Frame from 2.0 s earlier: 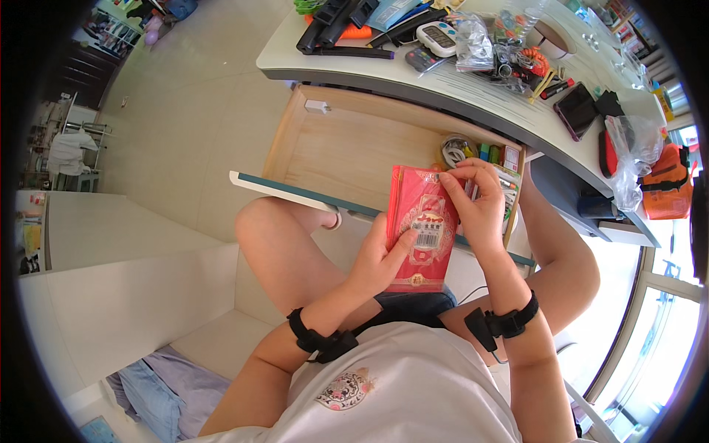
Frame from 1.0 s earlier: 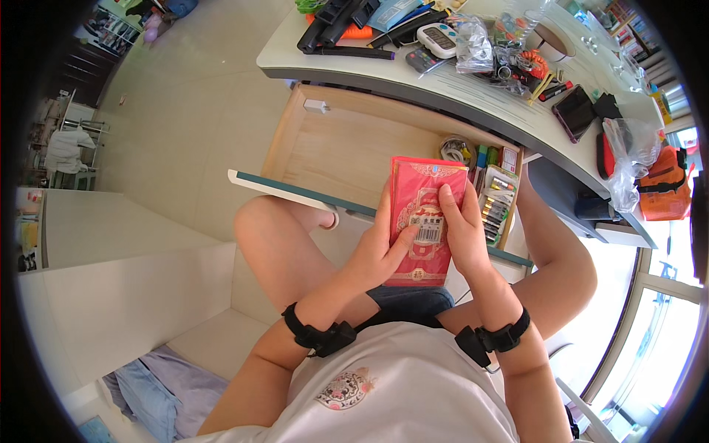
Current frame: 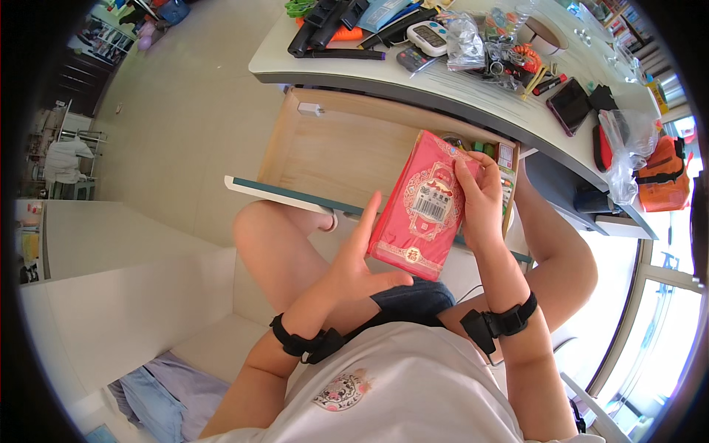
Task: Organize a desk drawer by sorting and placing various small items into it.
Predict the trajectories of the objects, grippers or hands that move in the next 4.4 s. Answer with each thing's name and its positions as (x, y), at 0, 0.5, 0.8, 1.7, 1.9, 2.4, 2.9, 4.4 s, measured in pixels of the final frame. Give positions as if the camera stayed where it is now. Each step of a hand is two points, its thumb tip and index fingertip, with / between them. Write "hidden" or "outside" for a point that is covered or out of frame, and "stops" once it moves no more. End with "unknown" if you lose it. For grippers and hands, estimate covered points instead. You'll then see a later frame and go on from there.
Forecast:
pack of red envelopes: (424, 206) (437, 203) (437, 201) (352, 147) (352, 150) (330, 155) (331, 154) (333, 164)
left hand: (409, 267)/(377, 192) (425, 276)/(398, 198) (406, 249)/(397, 196) (321, 169)/(339, 175) (294, 166)/(290, 149) (330, 218)/(339, 194) (331, 214)/(338, 190) (341, 198)/(343, 182)
right hand: (462, 162)/(468, 153) (477, 157)/(481, 154) (477, 155)/(482, 151) (375, 153)/(374, 148) (369, 149)/(366, 144) (345, 147)/(341, 139) (328, 126)/(336, 113) (346, 164)/(352, 147)

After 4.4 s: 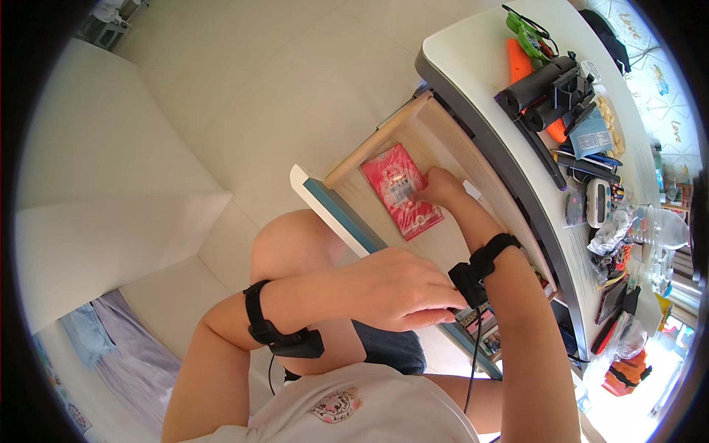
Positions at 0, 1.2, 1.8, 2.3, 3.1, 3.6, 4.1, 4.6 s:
pack of red envelopes: (401, 190) (403, 157) stops
black folded selfie stick: (535, 83) (535, 83) (535, 83) (535, 83) (548, 63) (543, 56) (539, 60) (560, 48)
black folded selfie stick: (559, 103) (559, 103) (559, 103) (559, 103) (563, 82) (542, 80) (550, 86) (559, 89)
left hand: (447, 318)/(460, 305) (446, 332)/(462, 315) (452, 302)/(466, 286) (432, 230)/(437, 219) (562, 113)/(540, 44) (551, 88)/(539, 58) (557, 102)/(548, 76) (579, 89)/(553, 65)
right hand: (414, 200)/(427, 182) (424, 161)/(420, 162) (446, 186)/(438, 185) (582, 320)/(571, 302) (600, 346)/(596, 329) (592, 337)/(588, 318) (588, 337)/(580, 311) (597, 330)/(585, 300)

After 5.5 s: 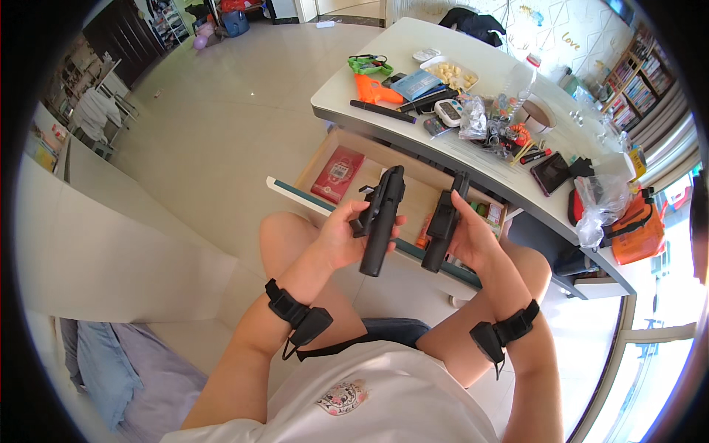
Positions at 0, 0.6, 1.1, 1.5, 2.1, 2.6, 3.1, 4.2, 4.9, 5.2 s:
black folded selfie stick: (381, 220) (383, 238) (406, 214) (404, 213) (339, 177) (322, 171) (329, 174) (338, 164) stops
black folded selfie stick: (444, 223) (436, 233) (449, 219) (461, 190) (489, 159) (484, 168) (476, 163) (616, 243) hidden hidden
left hand: (365, 199)/(397, 203) (354, 207)/(402, 222) (368, 200)/(419, 198) (354, 170)/(429, 187) (356, 164)/(354, 173) (332, 182)/(331, 156) (334, 180)/(328, 167) (338, 214)/(347, 207) (334, 228)/(344, 217) (353, 192)/(360, 185)
right hand: (456, 192)/(436, 204) (453, 205)/(430, 211) (451, 199)/(444, 203) (467, 163)/(450, 171) (512, 134)/(496, 133) (503, 149)/(484, 146) (485, 156)/(475, 153) (620, 235)/(619, 229) (605, 222)/(612, 220) (617, 168)/(611, 158)

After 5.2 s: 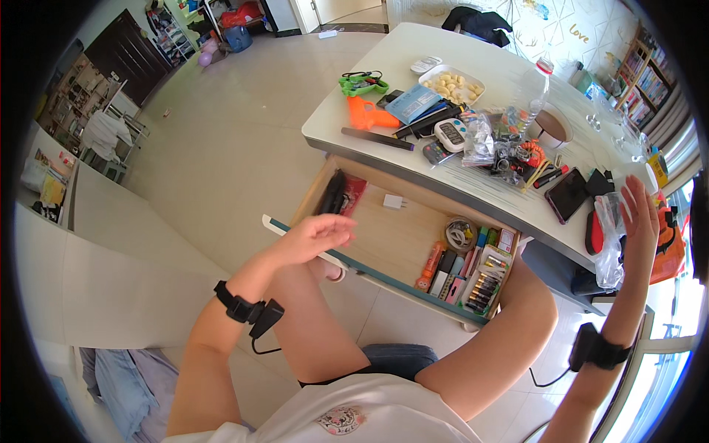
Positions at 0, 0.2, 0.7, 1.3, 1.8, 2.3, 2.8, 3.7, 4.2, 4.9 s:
black marker with purple end: (378, 138) (378, 138) (383, 141) (410, 139) (486, 212) (482, 214) (482, 206) (593, 263) (582, 249) (518, 221)
bunch of pens and markers: (427, 120) (427, 120) (427, 120) (427, 120) (427, 120) (427, 112) (442, 123) (599, 268) (591, 255) (506, 251)
black marker with red cap: (551, 176) (551, 176) (551, 176) (551, 176) (551, 176) (551, 176) (551, 176) (557, 174) (553, 166) (509, 215)
slim silver utility knife: hidden hidden hidden hidden hidden hidden hidden (594, 270) (584, 255) (488, 258)
left hand: (345, 236)/(355, 224) (354, 210)/(365, 202) (366, 146)/(368, 139) (398, 158)/(400, 147) (415, 136)/(413, 119) (410, 130)/(408, 115) (449, 139)/(445, 138) (542, 192)/(533, 186) (539, 184)/(522, 172) (488, 253)/(472, 255)
right hand: (641, 191)/(634, 177) (648, 189)/(633, 155) (568, 180)/(550, 164) (460, 196)/(447, 186) (510, 192)/(482, 192) (498, 191)/(472, 196) (491, 189)/(476, 190) (622, 245)/(617, 243) (614, 226)/(607, 224) (509, 211)/(499, 216)

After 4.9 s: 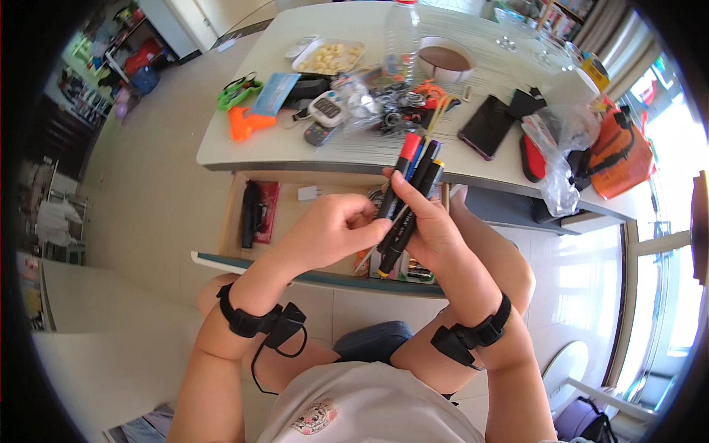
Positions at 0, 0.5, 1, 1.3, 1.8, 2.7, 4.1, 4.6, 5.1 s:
black marker with purple end: (418, 177) (394, 204) (404, 212) (389, 227) (350, 253) (370, 274) (365, 268) (359, 265) (333, 295)
bunch of pens and markers: (411, 216) (386, 232) (394, 230) (384, 246) (339, 281) (359, 296) (360, 279) (361, 281) (334, 311)
black marker with red cap: (398, 177) (378, 201) (385, 208) (372, 224) (326, 258) (353, 278) (343, 262) (310, 264) (306, 272)
slim silver utility knife: (392, 230) (391, 268) (373, 258) (358, 270) (271, 296) (344, 270) (367, 246) (362, 251) (326, 302)
left hand: (386, 226)/(371, 232) (367, 238)/(353, 253) (349, 268)/(359, 292) (333, 300)/(339, 318) (254, 337)/(263, 345) (332, 304)/(330, 292) (347, 278)/(334, 256) (328, 268)/(324, 277) (327, 273)/(330, 287)
right hand: (398, 172)/(393, 180) (390, 187)/(376, 190) (393, 196)/(385, 197) (386, 211)/(374, 209) (337, 248)/(329, 234) (355, 268)/(351, 256) (359, 253)/(350, 237) (353, 264)/(344, 250) (323, 300)/(316, 302)

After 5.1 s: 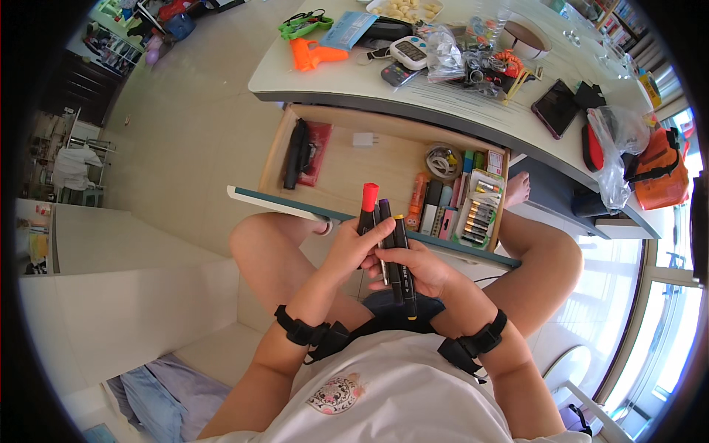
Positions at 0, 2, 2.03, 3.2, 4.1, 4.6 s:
black marker with purple end: (390, 246) (379, 257) (376, 258) (364, 204) (329, 157) (324, 163)
bunch of pens and markers: (401, 260) (384, 244) (383, 244) (373, 199) (333, 158) (325, 164)
black marker with red cap: (367, 216) (360, 235) (359, 235) (347, 209) (318, 150) (324, 149)
left hand: (389, 220)/(386, 237) (380, 226)/(390, 235) (379, 225)/(390, 234) (391, 201)/(379, 187) (342, 155)/(339, 155) (331, 168)/(326, 159)
right hand: (379, 249)/(368, 251) (393, 251)/(392, 257) (393, 250)/(390, 254) (414, 203)/(395, 211) (601, 165)/(617, 154) (564, 178)/(576, 159)

